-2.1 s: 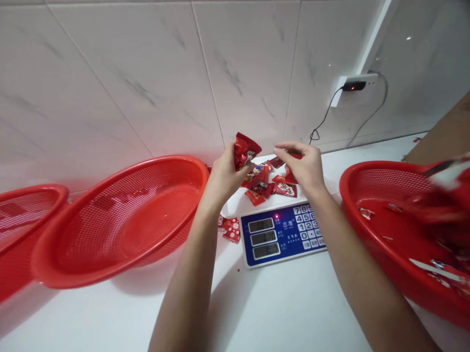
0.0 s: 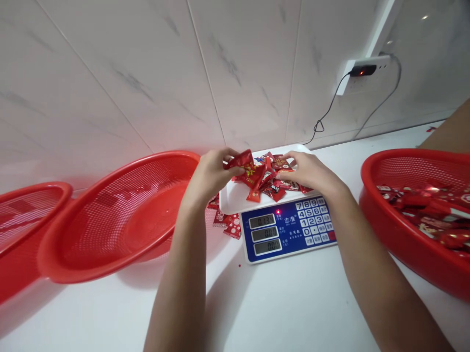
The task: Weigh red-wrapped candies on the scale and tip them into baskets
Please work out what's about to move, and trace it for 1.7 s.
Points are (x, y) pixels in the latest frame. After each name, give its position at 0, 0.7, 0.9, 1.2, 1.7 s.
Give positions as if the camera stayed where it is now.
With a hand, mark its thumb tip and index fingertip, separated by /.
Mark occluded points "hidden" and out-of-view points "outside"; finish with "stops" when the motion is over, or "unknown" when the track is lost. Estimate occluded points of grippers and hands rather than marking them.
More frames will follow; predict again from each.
large red and gold candy packet: (246, 168) (262, 133) (262, 133) (267, 135) (269, 166)
small red candy packet: (309, 169) (313, 187) (315, 188) (318, 167) (326, 173)
left hand: (243, 174)/(242, 164) (257, 150)/(247, 130) (259, 147)/(247, 127) (263, 145)/(249, 138) (253, 159)/(242, 146)
right hand: (275, 178)/(279, 163) (267, 132)/(268, 115) (270, 127)/(270, 116) (287, 132)/(289, 118) (301, 145)/(302, 130)

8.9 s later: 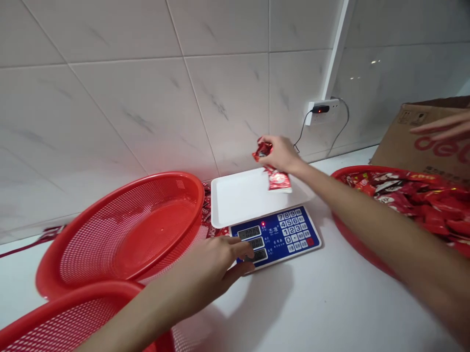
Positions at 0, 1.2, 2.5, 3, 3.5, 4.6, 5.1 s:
handful of red-wrapped candies: (271, 164) (258, 189) stops
left hand: (251, 263)/(255, 265) (255, 215)/(246, 194) (260, 203)/(262, 192) unknown
right hand: (261, 163)/(259, 154) (354, 213)/(340, 200) (369, 207)/(353, 189) (400, 185)/(391, 178) (397, 191)/(390, 183) (391, 189)/(388, 184) (356, 188)/(349, 174)

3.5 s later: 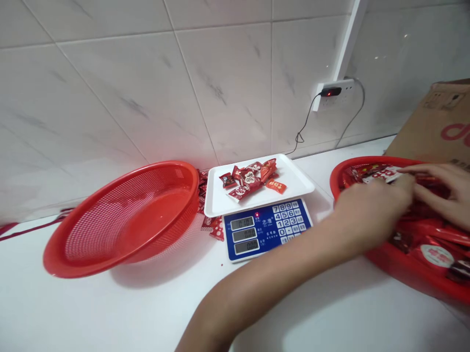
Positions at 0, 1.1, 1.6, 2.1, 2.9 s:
handful of red-wrapped candies: (251, 179) (251, 179) (251, 179) (250, 176) (209, 161)
left hand: (376, 193)/(393, 176) (257, 170)/(258, 152) (237, 200)/(233, 168) (237, 200)/(248, 169) (202, 175)/(208, 164)
right hand: (407, 187)/(401, 178) (400, 184)/(398, 179) (358, 182)/(353, 167) unknown

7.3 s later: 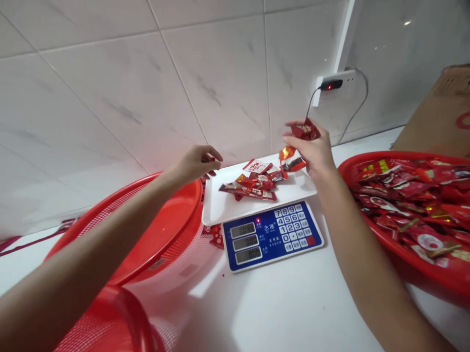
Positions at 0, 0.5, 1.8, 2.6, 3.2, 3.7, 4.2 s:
shiny orange-red candy packet: (292, 159) (295, 151) (279, 199) stops
dark red candy packet: (305, 131) (319, 119) (280, 134) (279, 135) (277, 136) stops
small dark red wrapped candy: hidden (201, 164) (222, 166) (240, 191) stops
left hand: (220, 166)/(221, 164) (217, 166)/(218, 166) (249, 174)/(244, 168) (251, 162)/(243, 147) (254, 166)/(246, 153) (253, 171)/(247, 159) (249, 181)/(243, 165)
right hand: (283, 140)/(286, 126) (289, 125)/(298, 111) (257, 135)/(261, 130) (252, 135)/(264, 138) (250, 137)/(260, 138) stops

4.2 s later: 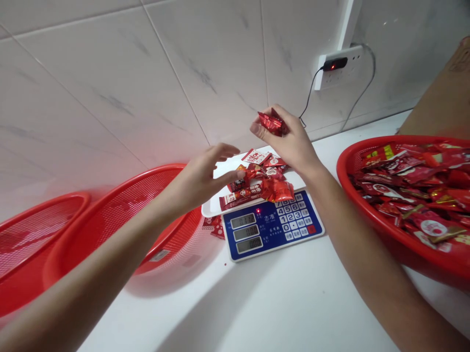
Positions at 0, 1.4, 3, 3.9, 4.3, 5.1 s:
dark red candy packet: (272, 123) (268, 125) (295, 116) (287, 112) (292, 110) hidden
small dark red wrapped candy: (237, 182) (221, 139) hidden (168, 148) (187, 158) hidden
left hand: (246, 171)/(240, 155) (219, 149)/(214, 153) (254, 174)/(259, 174) (189, 154)/(183, 140) (199, 160)/(198, 145) (411, 111)/(387, 103)
right hand: (244, 127)/(255, 128) (226, 131)/(249, 139) (263, 117)/(278, 134) (252, 109)/(258, 125) (256, 107)/(261, 125) unknown

